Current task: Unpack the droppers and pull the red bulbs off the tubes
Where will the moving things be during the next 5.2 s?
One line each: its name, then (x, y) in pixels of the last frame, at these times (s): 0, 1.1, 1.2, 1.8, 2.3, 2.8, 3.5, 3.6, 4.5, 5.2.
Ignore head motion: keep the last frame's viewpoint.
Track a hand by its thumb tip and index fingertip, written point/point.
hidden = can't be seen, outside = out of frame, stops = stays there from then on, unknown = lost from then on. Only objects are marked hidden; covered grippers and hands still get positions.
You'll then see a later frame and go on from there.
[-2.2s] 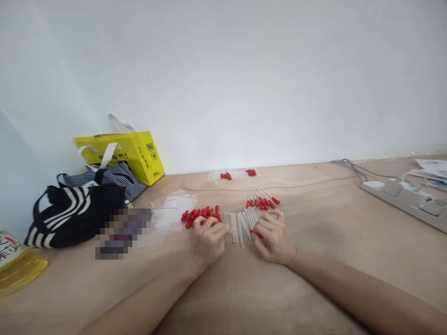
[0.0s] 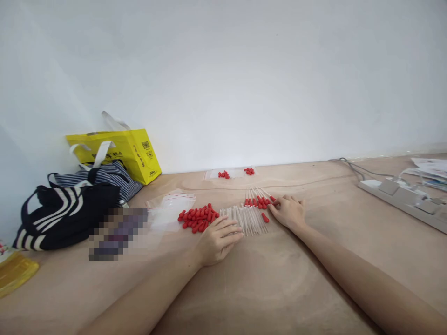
red dropper bulb: (273, 200) (273, 200) (273, 200) (273, 200) (273, 200) (273, 200) (273, 200) (275, 199) (251, 220) (242, 233)
clear dropper tube: hidden (264, 193) (264, 193) (264, 193) (264, 193) (265, 193) (266, 193) (266, 193) (238, 220) (234, 233)
red dropper bulb: (269, 202) (241, 231) (241, 235) (241, 238) (244, 241) (269, 212) (271, 213) (272, 212) hidden hidden
clear dropper tube: (261, 194) (234, 232) (233, 235) (234, 238) (236, 240) (218, 220) (222, 217) hidden hidden hidden
left hand: (236, 240)/(245, 238) (234, 232)/(235, 233) (233, 233)/(233, 235) (232, 234)/(233, 238) (232, 235)/(232, 239) (210, 214)/(216, 214) (223, 213)/(222, 209) (221, 212)/(222, 209) (229, 226)/(230, 217) (233, 231)/(234, 234)
right hand: (271, 204)/(275, 208) (245, 234)/(242, 229) (245, 234)/(243, 233) (249, 240)/(250, 244) (252, 244)/(256, 248) (269, 208)/(268, 210) (274, 202)/(274, 207) (278, 199)/(279, 202) (256, 222)/(253, 222) (243, 232)/(244, 234)

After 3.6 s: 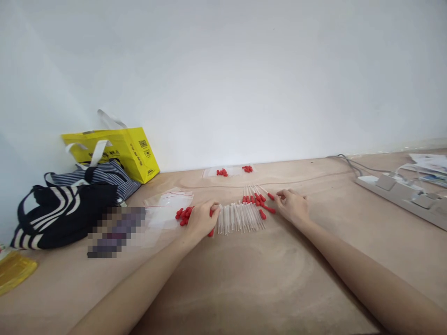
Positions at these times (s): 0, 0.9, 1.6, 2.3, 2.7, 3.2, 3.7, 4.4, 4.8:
red dropper bulb: (271, 196) (247, 216) (238, 230) (268, 211) (267, 209) (266, 210) hidden hidden hidden
clear dropper tube: (263, 190) (234, 217) (230, 230) (216, 215) (221, 213) (227, 211) hidden hidden hidden
red dropper bulb: hidden hidden hidden hidden hidden hidden (262, 198) (243, 229) (241, 229)
clear dropper tube: hidden hidden hidden hidden hidden hidden (254, 191) (233, 229) (234, 229)
left hand: (218, 210)/(220, 207) (226, 223)/(227, 214) (230, 228)/(231, 231) (212, 209)/(216, 209) unknown
right hand: (275, 196)/(276, 199) (253, 219)/(250, 219) (240, 229)/(240, 231) (267, 200)/(267, 202) (268, 203)/(271, 208) (269, 201)/(272, 210) (261, 195)/(267, 204) (248, 231)/(249, 232) (243, 229)/(242, 230)

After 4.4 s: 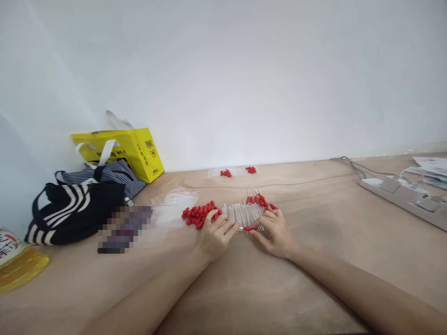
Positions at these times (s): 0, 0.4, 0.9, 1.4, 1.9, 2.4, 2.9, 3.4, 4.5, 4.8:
red dropper bulb: (249, 228) (246, 228) (247, 231) (273, 208) (272, 208) (271, 208) (271, 208) hidden hidden hidden
clear dropper tube: (238, 228) (239, 228) (239, 231) (216, 213) (220, 217) (219, 217) (217, 216) hidden hidden hidden
red dropper bulb: hidden hidden hidden hidden hidden hidden hidden (259, 198) (247, 229) (247, 232)
clear dropper tube: hidden hidden hidden hidden hidden hidden hidden (255, 191) (240, 229) (240, 231)
left hand: (234, 227)/(240, 226) (236, 227)/(239, 228) (234, 226)/(235, 229) (216, 209)/(219, 204) (221, 210)/(219, 215) (215, 210)/(220, 213) (217, 212)/(222, 212) (215, 211)/(220, 211) (237, 227)/(238, 230) (237, 228)/(237, 231)
right hand: (253, 231)/(254, 231) (248, 229)/(247, 230) (254, 231)/(251, 234) (275, 199)/(279, 202) (272, 202)/(276, 208) (275, 201)/(275, 208) (273, 199)/(274, 203) (258, 196)/(263, 202) (249, 231)/(247, 230) (252, 233)/(250, 235)

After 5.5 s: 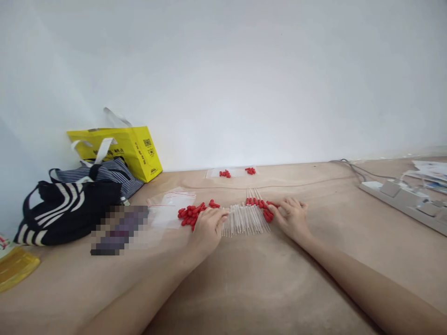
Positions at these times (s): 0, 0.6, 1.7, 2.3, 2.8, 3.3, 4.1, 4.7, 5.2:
red dropper bulb: hidden hidden (269, 195) (249, 232) (247, 235) (272, 208) (277, 208) stops
clear dropper tube: hidden hidden (261, 183) (237, 230) (238, 235) (225, 216) (229, 216) hidden hidden
left hand: (225, 217)/(230, 216) (226, 215)/(226, 207) (218, 221)/(221, 220) (233, 228)/(239, 229) (231, 231)/(236, 234) (223, 210)/(227, 209) (229, 212)/(227, 208) (219, 217)/(220, 214) (217, 217)/(219, 216)
right hand: (271, 207)/(269, 206) (273, 202)/(275, 209) (266, 194)/(268, 203) (249, 232)/(250, 233) (250, 236)/(250, 238) (270, 207)/(269, 208) (277, 197)/(276, 196) (277, 196)/(281, 205) unknown

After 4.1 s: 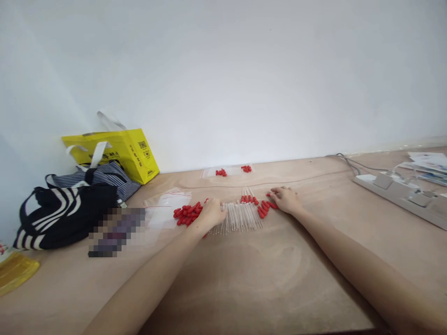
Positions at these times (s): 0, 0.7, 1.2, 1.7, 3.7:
left hand: (224, 211)/(222, 207) (214, 216)/(215, 213) (211, 216)/(214, 215) (212, 217)/(215, 217) unknown
right hand: (273, 194)/(271, 193) (272, 193)/(277, 201) unknown

